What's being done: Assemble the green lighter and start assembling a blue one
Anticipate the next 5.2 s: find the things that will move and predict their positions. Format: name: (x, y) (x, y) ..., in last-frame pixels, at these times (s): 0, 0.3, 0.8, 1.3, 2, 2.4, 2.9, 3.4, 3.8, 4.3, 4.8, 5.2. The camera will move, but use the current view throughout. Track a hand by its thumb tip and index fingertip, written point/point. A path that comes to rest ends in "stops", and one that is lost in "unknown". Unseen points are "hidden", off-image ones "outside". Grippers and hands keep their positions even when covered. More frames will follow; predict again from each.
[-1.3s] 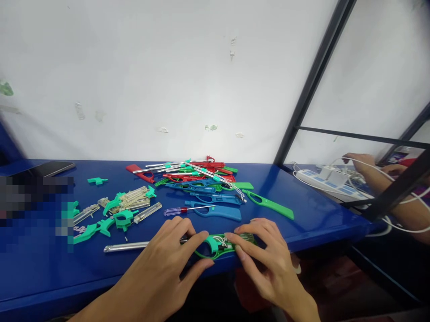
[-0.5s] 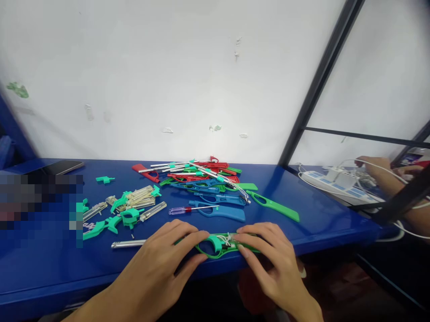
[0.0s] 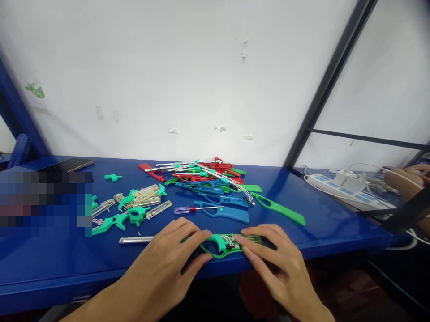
green lighter body with metal tube: (208, 242) (208, 243) (206, 240) (204, 240) (205, 240) (204, 241) (203, 239) (199, 239) stops
green lighter shell half: (280, 209) (280, 209) (280, 209) (280, 209) (280, 209) (280, 209) (280, 209) (280, 209) (280, 209) (281, 209) (277, 193) (225, 223)
left hand: (209, 250)/(216, 239) (208, 248)/(217, 243) (181, 219)/(196, 215) unknown
right hand: (250, 248)/(235, 239) (248, 246)/(235, 240) (247, 243)/(238, 230) (245, 243)/(237, 229) (244, 243)/(236, 234) (244, 243)/(236, 234) (244, 239)/(237, 223) (263, 210)/(256, 205) (248, 194)/(245, 186) (271, 211)/(273, 205) (273, 192)/(275, 196) (218, 223)/(212, 216)

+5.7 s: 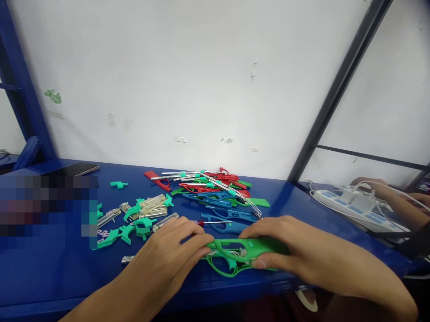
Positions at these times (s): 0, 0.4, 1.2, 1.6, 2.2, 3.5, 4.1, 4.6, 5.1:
green lighter body with metal tube: (211, 258) (212, 255) (211, 258) (210, 257) (211, 257) (212, 258) (213, 257) (211, 257) (210, 247)
green lighter shell half: (246, 250) (246, 249) (245, 256) (245, 256) (244, 257) (244, 258) (244, 259) (244, 258) (238, 249)
left hand: (209, 245)/(214, 244) (206, 244)/(216, 247) (201, 249)/(214, 256) (199, 249)/(211, 260) (201, 252)/(214, 255) (204, 250)/(210, 259) (193, 256)/(211, 257) (205, 252)/(209, 260) (196, 244)/(211, 241)
right hand: (250, 264)/(239, 239) (242, 270)/(235, 247) (236, 277)/(229, 251) (236, 277)/(229, 253) (237, 275)/(229, 250) (241, 263)/(230, 249) (241, 264)/(230, 249) (240, 262)/(229, 247) (236, 259)/(228, 235)

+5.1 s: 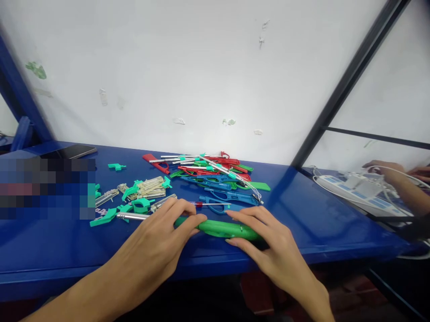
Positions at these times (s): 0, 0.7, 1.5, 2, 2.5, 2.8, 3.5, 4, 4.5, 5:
green lighter body with metal tube: (206, 226) (204, 237) (202, 227) (200, 224) (205, 219) (204, 224) (203, 231) (200, 229) (207, 239) (210, 229)
green lighter shell half: (232, 229) (227, 239) (230, 232) (230, 230) (238, 225) (236, 227) (235, 235) (232, 235) (238, 251) (240, 245)
left hand: (191, 224)/(206, 222) (196, 237)/(208, 232) (189, 225)/(205, 223) (188, 223)/(205, 214) (188, 217)/(197, 207) (194, 224)/(202, 215) (190, 231)/(200, 228) (189, 229)/(199, 224) (190, 238)/(210, 231) (190, 233)/(217, 214)
right hand: (231, 238)/(224, 216) (233, 247)/(223, 233) (241, 239)/(233, 229) (243, 241)/(235, 226) (266, 224)/(251, 219) (262, 226)/(248, 222) (251, 234)/(239, 226) (247, 238)/(233, 228) (238, 265)/(226, 232) (238, 256)/(233, 216)

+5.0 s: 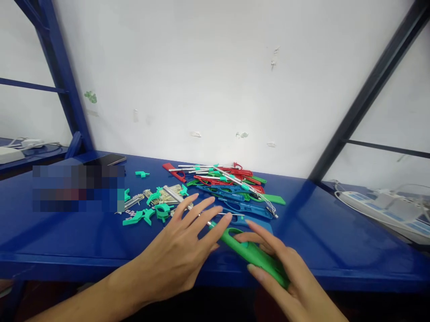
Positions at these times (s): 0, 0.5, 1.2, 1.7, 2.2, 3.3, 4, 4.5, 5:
green lighter body with metal tube: (225, 236) (246, 213) (249, 210) (244, 213) (245, 216) (196, 214) (179, 230) (180, 242) (194, 230)
green lighter shell half: (254, 255) (265, 239) (265, 237) (261, 237) (264, 241) (220, 237) (210, 247) (205, 260) (219, 259)
left hand: (207, 239)/(232, 222) (214, 250)/(233, 232) (214, 248)/(223, 239) (213, 248)/(221, 244) (211, 249)/(220, 246) (219, 229)/(221, 230) (210, 244)/(216, 239) (213, 266)/(216, 261) (201, 240)/(214, 212)
right hand: (253, 267)/(247, 225) (261, 235)/(262, 210) (263, 239)/(265, 210) (260, 235)/(259, 207) (258, 245)/(264, 214) (214, 244)/(222, 265) (211, 263)/(207, 256) (193, 277)/(202, 269) unknown

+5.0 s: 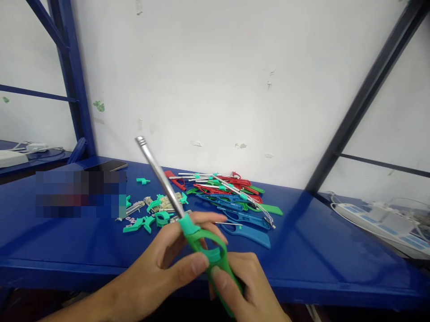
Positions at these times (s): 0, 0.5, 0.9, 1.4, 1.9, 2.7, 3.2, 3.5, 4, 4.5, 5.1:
green lighter body with metal tube: (196, 237) (227, 237) (204, 253) (200, 262) (200, 253) (202, 250) stops
green lighter shell half: (219, 266) (250, 253) (234, 257) (226, 260) (227, 254) (227, 253) (230, 254) (233, 253) stops
small silver screw: (164, 237) (164, 237) (164, 237) (164, 237) hidden hidden (230, 257) (262, 240) (258, 251) (260, 254) (260, 250)
left hand: (203, 246)/(215, 220) (184, 241)/(223, 238) (179, 257)/(200, 255) unknown

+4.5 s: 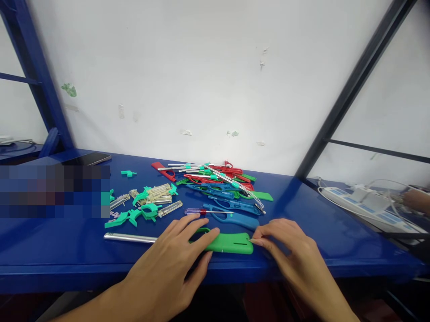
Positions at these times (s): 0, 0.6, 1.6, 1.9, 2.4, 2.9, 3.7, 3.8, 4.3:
right hand: (255, 235)/(255, 245) (255, 233)/(255, 241) (247, 229)/(251, 244) (245, 229)/(249, 242) (246, 232)/(247, 242) (246, 230)/(248, 238) (246, 229)/(243, 238) (247, 230)/(244, 238) (254, 231)/(245, 242)

